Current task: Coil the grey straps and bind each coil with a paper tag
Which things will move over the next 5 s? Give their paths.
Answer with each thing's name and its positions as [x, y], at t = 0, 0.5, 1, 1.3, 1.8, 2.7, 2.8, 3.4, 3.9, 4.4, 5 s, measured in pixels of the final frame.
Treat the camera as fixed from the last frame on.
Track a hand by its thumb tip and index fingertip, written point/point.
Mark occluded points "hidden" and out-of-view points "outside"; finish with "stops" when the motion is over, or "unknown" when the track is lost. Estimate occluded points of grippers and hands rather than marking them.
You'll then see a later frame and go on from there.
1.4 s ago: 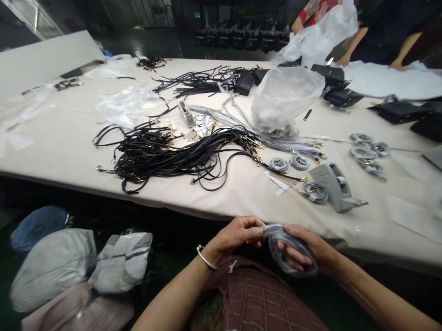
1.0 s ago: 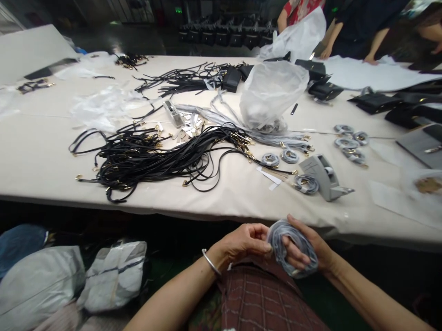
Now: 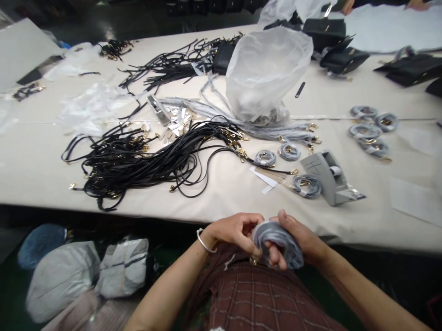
grey strap with gold clasps: [278, 245] [254, 199] [246, 199] [245, 198] [247, 198] [247, 196] [246, 194] [235, 195] [241, 202] [245, 205] [245, 200]
paper tag strip: [273, 174] [273, 174] [273, 174] [273, 174] [273, 174] [264, 174] [263, 175] [261, 192] [241, 206] [249, 212] [246, 205]
left hand: [264, 259]/[266, 237] [247, 210]/[254, 208] [243, 208]/[247, 206] [245, 208]/[246, 207] [243, 209]/[248, 201] [247, 205]/[248, 206] [247, 204]/[248, 204] [228, 198]/[229, 204] [239, 211]/[240, 207] [244, 212]/[243, 211] [250, 212]/[249, 210]
right hand: [277, 212]/[267, 243] [267, 193]/[262, 191] [249, 194]/[248, 194] [249, 192]/[249, 193] [259, 187]/[259, 192] [269, 183]/[273, 179] [270, 182]/[273, 179] [261, 195]/[264, 199] [243, 210]/[241, 211] [254, 211]/[249, 207] [251, 203]/[248, 206]

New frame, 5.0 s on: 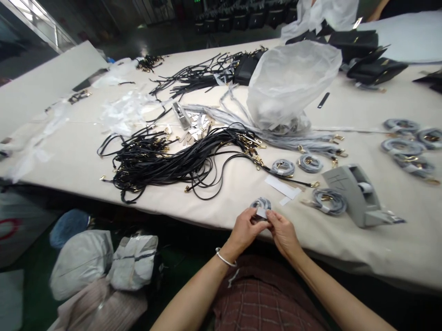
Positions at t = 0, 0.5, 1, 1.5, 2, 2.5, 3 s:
grey strap with gold clasps: [260, 208] [260, 217] [260, 217] [265, 217] [266, 216] [273, 215] [293, 215]
paper tag strip: [261, 212] [260, 220] [266, 216] [267, 219] [271, 223] [298, 217] [334, 219]
left hand: [265, 220]/[264, 219] [252, 218]/[258, 213] [257, 214]/[263, 215] [264, 217]/[261, 218] [272, 228]/[268, 224] [296, 219]/[287, 217] [327, 222]/[315, 219]
right hand: [266, 211]/[263, 214] [259, 220]/[258, 219] [268, 215]/[264, 215] [270, 220]/[264, 219] [273, 223]/[269, 224] [402, 211]/[390, 209] [403, 222]/[387, 223]

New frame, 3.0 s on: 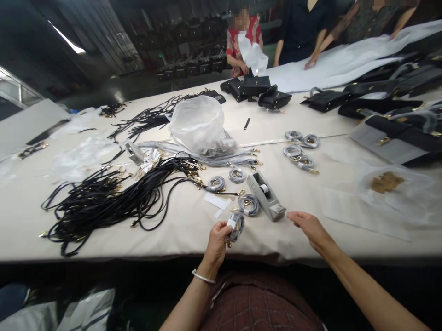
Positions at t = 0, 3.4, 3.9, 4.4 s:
grey strap with gold clasps: [235, 226] [278, 159] stops
grey strap with gold clasps: hidden [144, 192] outside [158, 318]
left hand: [231, 227]/[229, 226] [130, 188]/[142, 184] unknown
right hand: [285, 211]/[283, 214] [164, 217]/[169, 214] [208, 293]/[212, 286] [221, 284]/[234, 280]

